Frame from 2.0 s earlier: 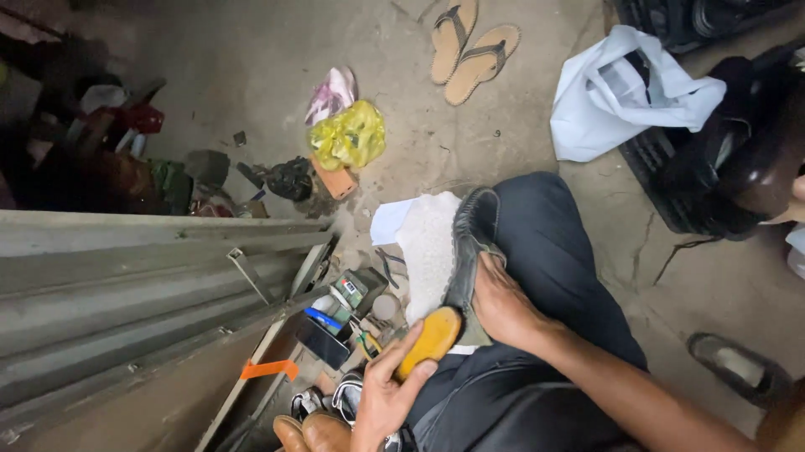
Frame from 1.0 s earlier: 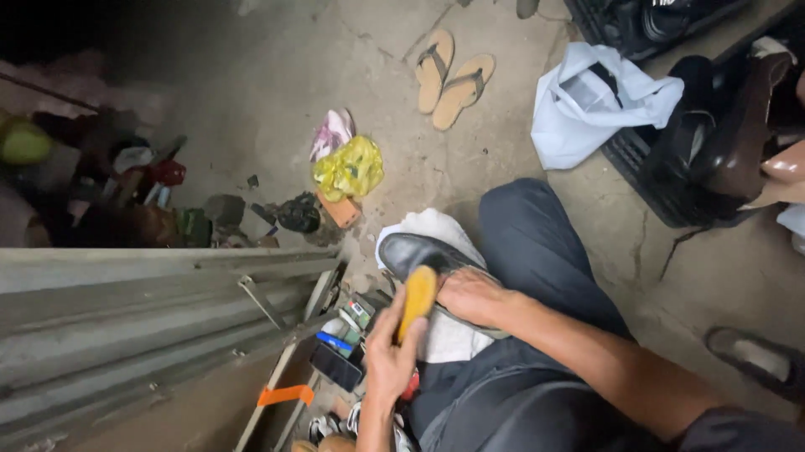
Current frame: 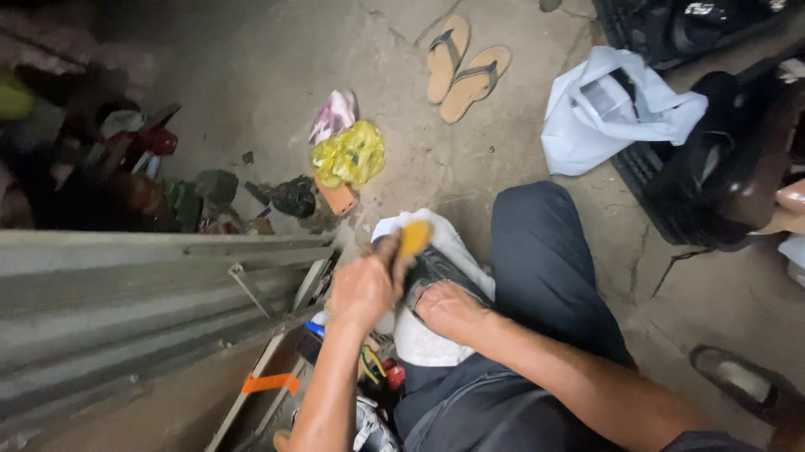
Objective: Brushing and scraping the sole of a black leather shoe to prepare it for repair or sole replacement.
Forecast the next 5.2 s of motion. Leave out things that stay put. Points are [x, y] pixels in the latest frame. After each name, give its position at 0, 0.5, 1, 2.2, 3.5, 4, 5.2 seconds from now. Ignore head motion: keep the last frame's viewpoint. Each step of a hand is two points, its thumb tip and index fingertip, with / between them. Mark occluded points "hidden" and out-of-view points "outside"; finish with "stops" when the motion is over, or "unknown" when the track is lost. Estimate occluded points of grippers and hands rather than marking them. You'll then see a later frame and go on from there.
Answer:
black leather shoe: [434, 279] [430, 283] [430, 280] [446, 281] [493, 184] [516, 205] [466, 197]
yellow wooden shoe brush: [405, 245] [403, 248] [395, 248] [390, 269] [461, 306] [476, 306] [428, 325]
left hand: [413, 266]/[405, 237] [405, 266]/[402, 240] [399, 264]/[390, 239] [394, 288]/[368, 257] [465, 324]/[440, 286] [485, 327]/[456, 290] [417, 314]/[429, 292]
right hand: [419, 297]/[429, 307] [416, 302]/[425, 308] [419, 302]/[426, 308] [450, 285]/[451, 286] [509, 245]/[500, 256] [543, 259]/[537, 270] [462, 269]/[462, 280]

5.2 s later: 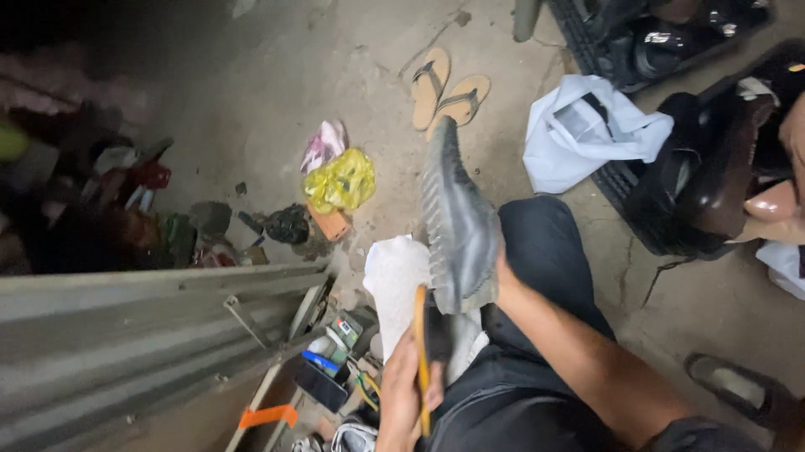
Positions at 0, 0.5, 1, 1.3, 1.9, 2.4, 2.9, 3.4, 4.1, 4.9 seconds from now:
black leather shoe: [458, 223] [423, 310] [436, 313] [439, 303] [441, 309] [451, 316] [481, 310] [477, 313] [439, 307] [464, 302]
yellow wooden shoe brush: [428, 352] [376, 309] [376, 322] [418, 346] [421, 331] [386, 324] [371, 337] [398, 335] [380, 356] [427, 339]
left hand: [416, 341]/[427, 317] [379, 326]/[355, 304] [385, 337]/[359, 312] [423, 361]/[395, 330] [422, 349]/[400, 312] [387, 343]/[357, 316] [385, 364]/[367, 325] [400, 360]/[377, 321] [375, 354]/[359, 326] [425, 359]/[407, 319]
right hand: [458, 293]/[459, 304] [435, 322]/[439, 329] [442, 333]/[431, 313] [452, 296]/[442, 298] [440, 272]/[410, 284] [401, 299]/[382, 297] [426, 361]/[434, 348] [428, 348]/[422, 335] [438, 293]/[408, 286] [448, 276]/[403, 299]

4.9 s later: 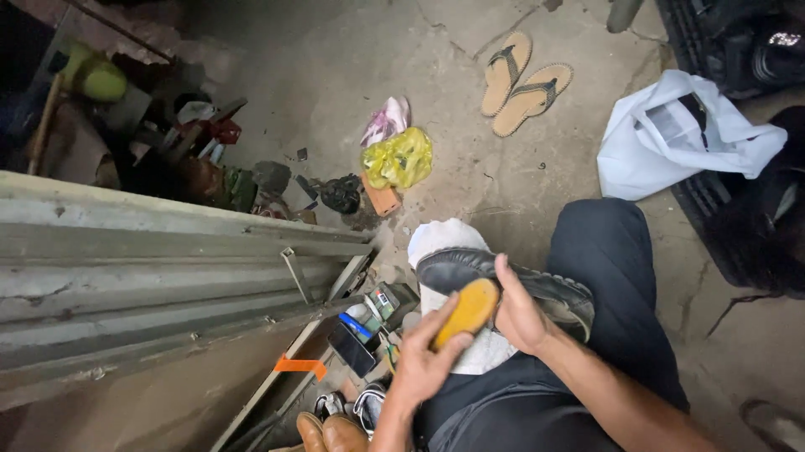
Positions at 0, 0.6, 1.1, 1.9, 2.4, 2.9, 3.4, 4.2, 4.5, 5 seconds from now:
black leather shoe: [511, 284] [505, 288] [505, 280] [497, 269] [500, 271] [506, 270] [515, 268] [524, 267] [525, 273] [544, 228]
yellow wooden shoe brush: [467, 314] [438, 282] [440, 280] [468, 309] [469, 301] [480, 301] [492, 301] [505, 311] [477, 278] [455, 302]
left hand: [462, 331]/[449, 292] [455, 313]/[436, 277] [451, 306]/[431, 274] [461, 324]/[439, 292] [462, 316]/[445, 284] [472, 316]/[461, 286] [481, 314]/[475, 295] [496, 322]/[483, 283] [487, 315]/[473, 282] [461, 331]/[448, 303]
right hand: [499, 255]/[449, 272] [503, 253]/[457, 263] [511, 244]/[454, 255] [547, 226]/[477, 236] [548, 229]/[479, 240] [544, 234]/[481, 246] [556, 233]/[487, 247] [570, 236]/[499, 248] [566, 243]/[489, 246] [549, 212]/[527, 218]

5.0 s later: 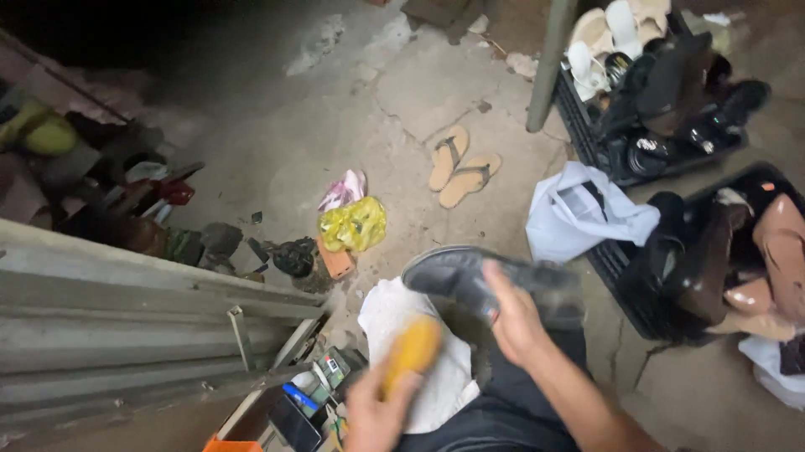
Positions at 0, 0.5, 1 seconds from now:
black leather shoe: [488, 282] [443, 335] [452, 371]
yellow wooden shoe brush: [410, 355] [393, 359] [401, 330]
left hand: [416, 384]/[404, 357] [399, 374]/[382, 345] [406, 347]/[390, 317]
right hand: [491, 268]/[474, 274] [420, 305]/[425, 282] [437, 316]/[423, 312]

